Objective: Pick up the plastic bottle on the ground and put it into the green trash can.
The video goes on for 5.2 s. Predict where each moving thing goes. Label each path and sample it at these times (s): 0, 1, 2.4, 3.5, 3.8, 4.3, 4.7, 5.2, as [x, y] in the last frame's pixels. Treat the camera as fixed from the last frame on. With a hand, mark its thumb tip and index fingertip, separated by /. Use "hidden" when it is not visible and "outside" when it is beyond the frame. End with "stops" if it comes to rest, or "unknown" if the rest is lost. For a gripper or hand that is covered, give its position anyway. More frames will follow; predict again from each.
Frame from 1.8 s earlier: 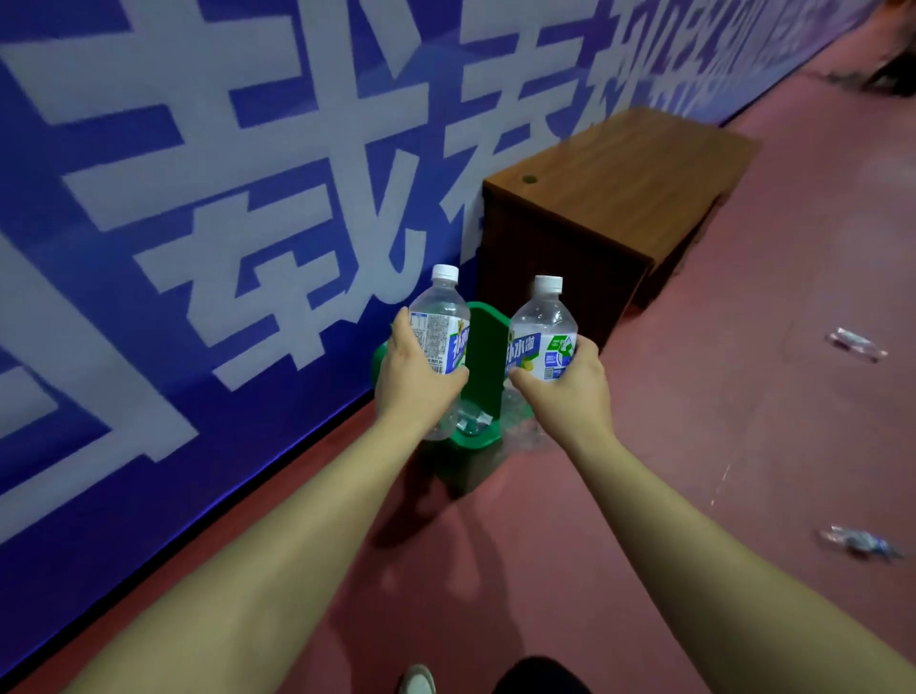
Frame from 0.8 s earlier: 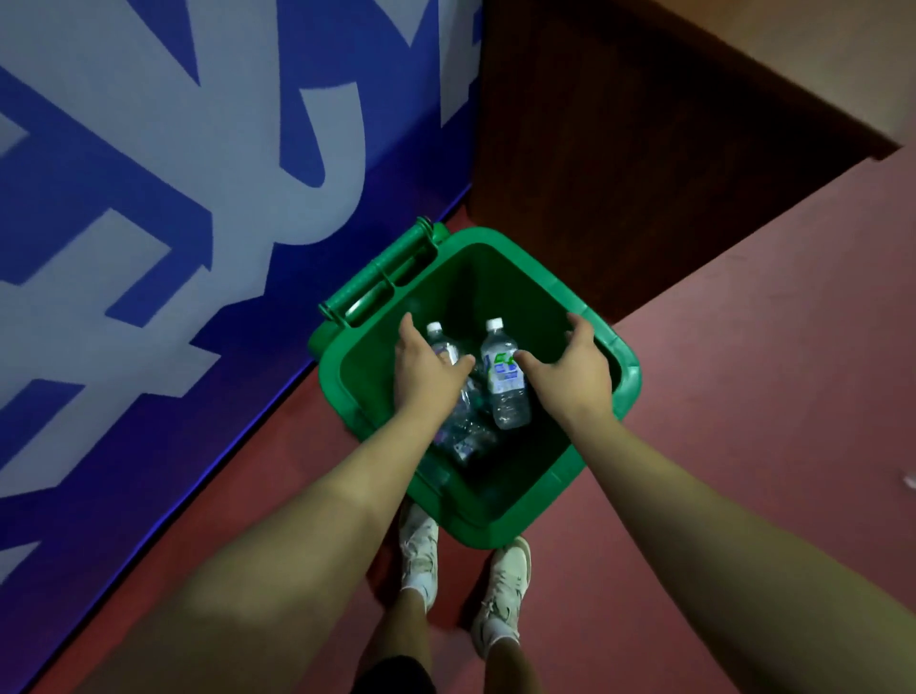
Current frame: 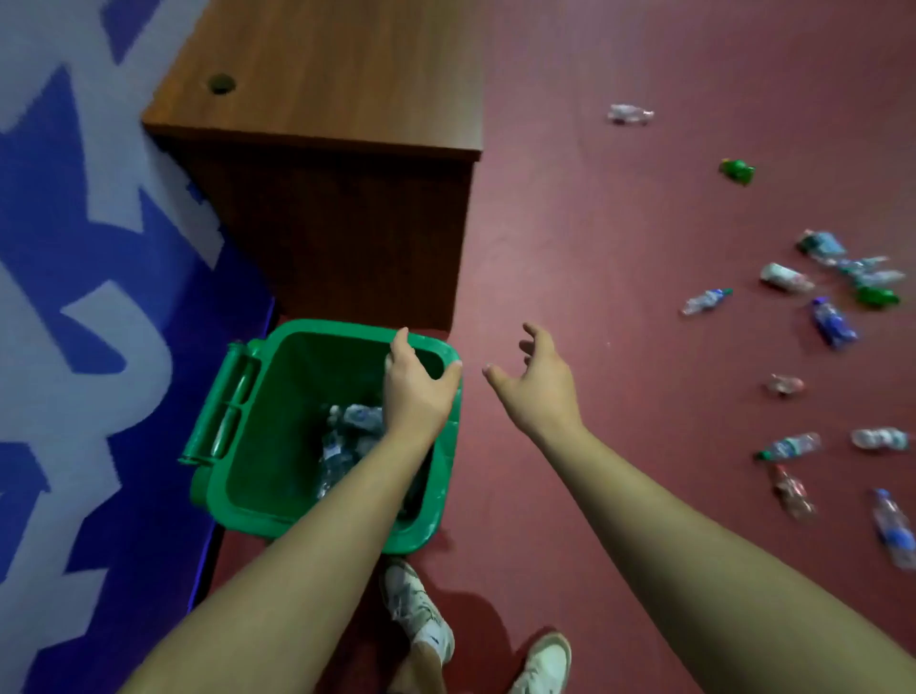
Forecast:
frosted bottle with wide white cap: hidden outside outside hidden hidden hidden hidden [189, 471]
green soda bottle with yellow cap: hidden outside outside hidden hidden hidden outside [314, 388]
left hand: [458, 360]/[404, 332] outside outside unknown
right hand: [488, 365]/[527, 323] outside outside unknown

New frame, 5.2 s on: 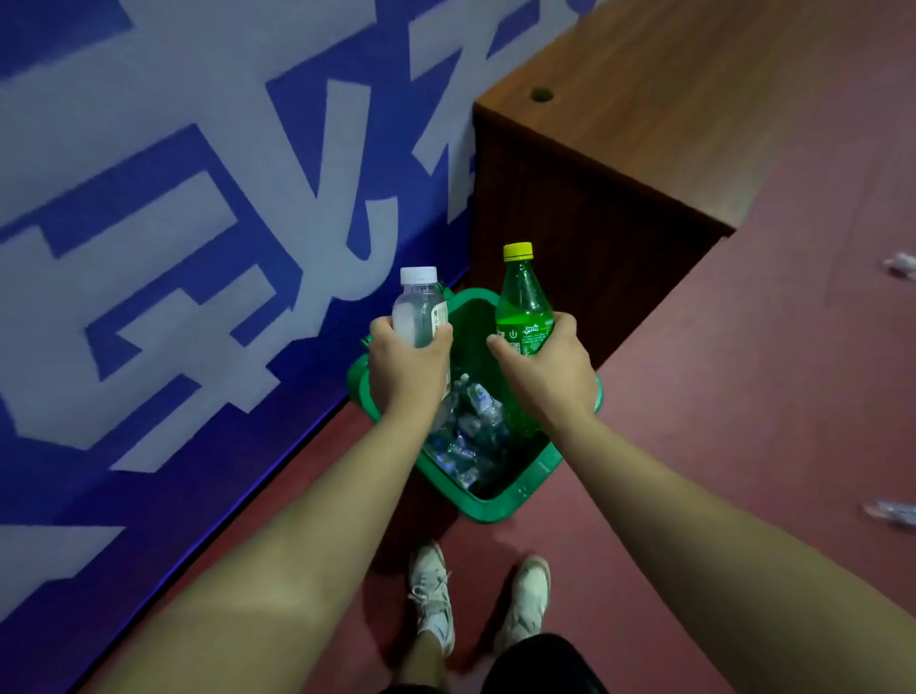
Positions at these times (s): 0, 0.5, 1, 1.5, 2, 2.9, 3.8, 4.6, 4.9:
frosted bottle with wide white cap: [421, 336] [448, 407] [474, 411] stops
green soda bottle with yellow cap: [524, 332] [496, 410] [503, 394] stops
left hand: [445, 320]/[409, 326] [459, 362]/[426, 367] [480, 303]/[445, 300] [869, 470]/[794, 411] unknown
right hand: [499, 329]/[544, 319] [489, 353]/[526, 342] [526, 302]/[567, 292] outside unknown

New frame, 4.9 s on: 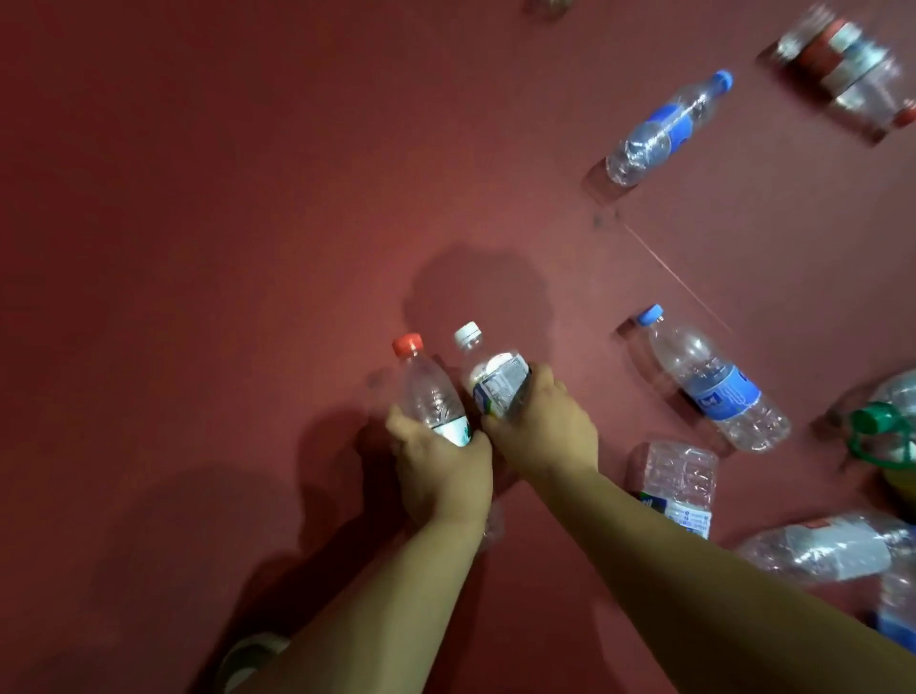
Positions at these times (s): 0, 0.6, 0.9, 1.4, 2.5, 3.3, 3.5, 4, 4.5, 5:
red-capped water bottle with red-white label: [445, 426] hidden hidden hidden hidden outside outside outside hidden hidden

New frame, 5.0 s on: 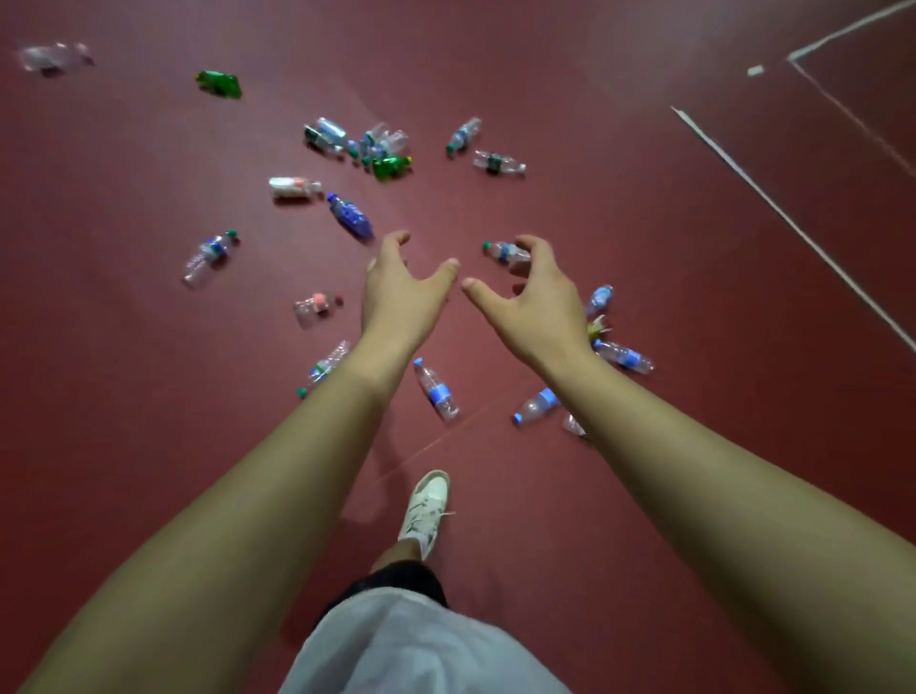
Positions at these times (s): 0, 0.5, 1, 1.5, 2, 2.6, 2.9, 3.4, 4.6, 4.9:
clear white-capped bottle with grape label: [575, 424] [575, 424] [575, 424] [575, 424] [573, 430] [561, 446] [565, 460] [654, 570] hidden hidden
blue-capped water bottle with blue label: [537, 406] [537, 406] [537, 406] [537, 406] [537, 406] [537, 406] [552, 421] [674, 505] hidden hidden
left hand: [449, 261]/[407, 234] [704, 225]/[667, 207] [701, 278]/[655, 290] [720, 381]/[691, 412] [609, 403]/[591, 442] [585, 426]/[582, 431] [589, 445]/[578, 475] [743, 555]/[740, 620] unknown
right hand: [463, 285]/[511, 246] [733, 239]/[758, 214] [760, 274]/[742, 229] [734, 361]/[694, 329] [600, 397]/[577, 378] [559, 412]/[543, 399] [576, 427]/[553, 414] [735, 530]/[692, 503] unknown

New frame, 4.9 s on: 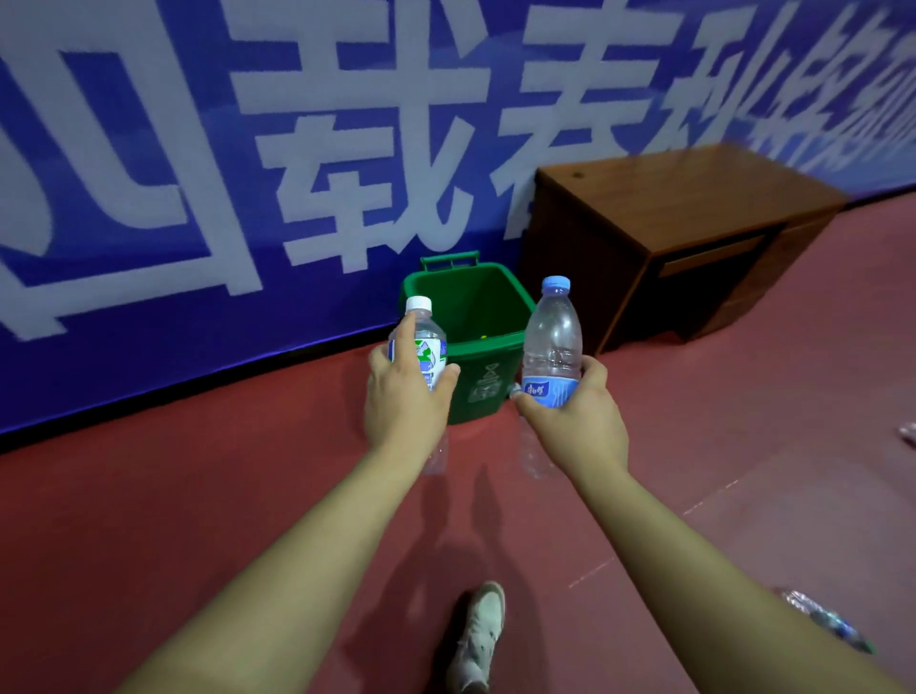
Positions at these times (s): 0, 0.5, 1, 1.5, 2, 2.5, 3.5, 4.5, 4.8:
clear white-capped bottle with grape label: [421, 372] [456, 241] [460, 238] hidden hidden hidden hidden hidden hidden
blue-capped water bottle with blue label: [548, 375] [523, 269] [498, 278] hidden hidden hidden hidden hidden hidden
left hand: [452, 365]/[409, 313] [472, 225]/[449, 199] [469, 224]/[445, 208] [475, 212]/[457, 203] [618, 281]/[607, 274] outside outside outside outside
right hand: [517, 391]/[572, 362] [507, 237]/[535, 223] [484, 222]/[514, 212] [498, 210]/[520, 201] [648, 288]/[686, 291] outside outside outside outside

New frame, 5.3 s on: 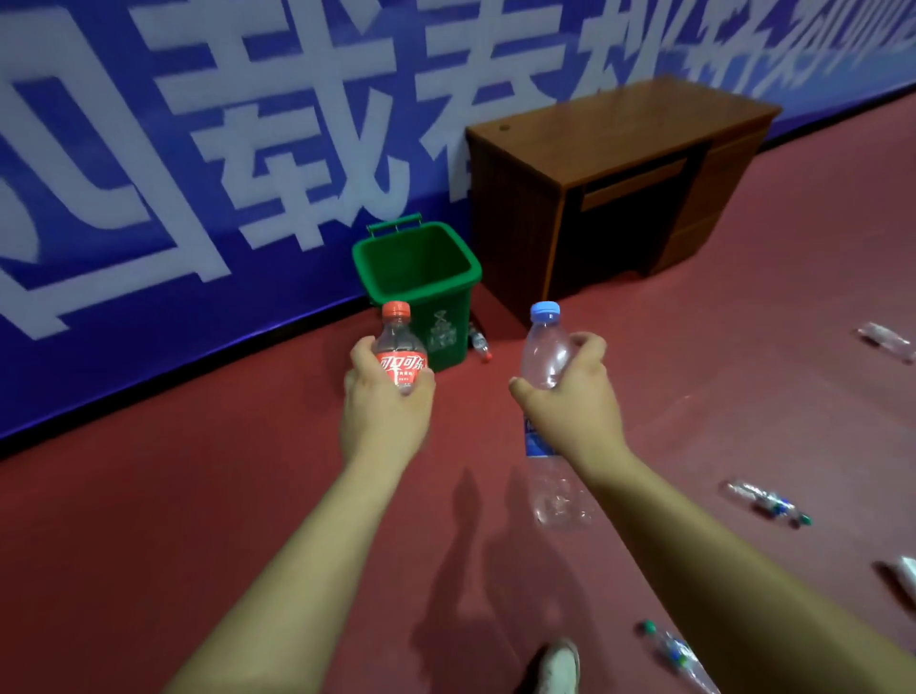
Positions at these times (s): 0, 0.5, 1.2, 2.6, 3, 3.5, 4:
blue-capped water bottle with blue label: [551, 415] [480, 228] [420, 163] hidden hidden hidden hidden
small Coca-Cola bottle with red cap: [399, 366] [374, 219] [365, 173] hidden hidden hidden hidden
left hand: [425, 370]/[377, 338] [389, 212]/[350, 205] [375, 169]/[353, 167] [416, 152]/[414, 152] [571, 199]/[566, 195] [859, 372]/[859, 361] outside
right hand: [513, 378]/[566, 340] [452, 209]/[477, 186] [402, 152]/[418, 141] [435, 160]/[447, 161] [584, 204]/[610, 201] [891, 405]/outside outside

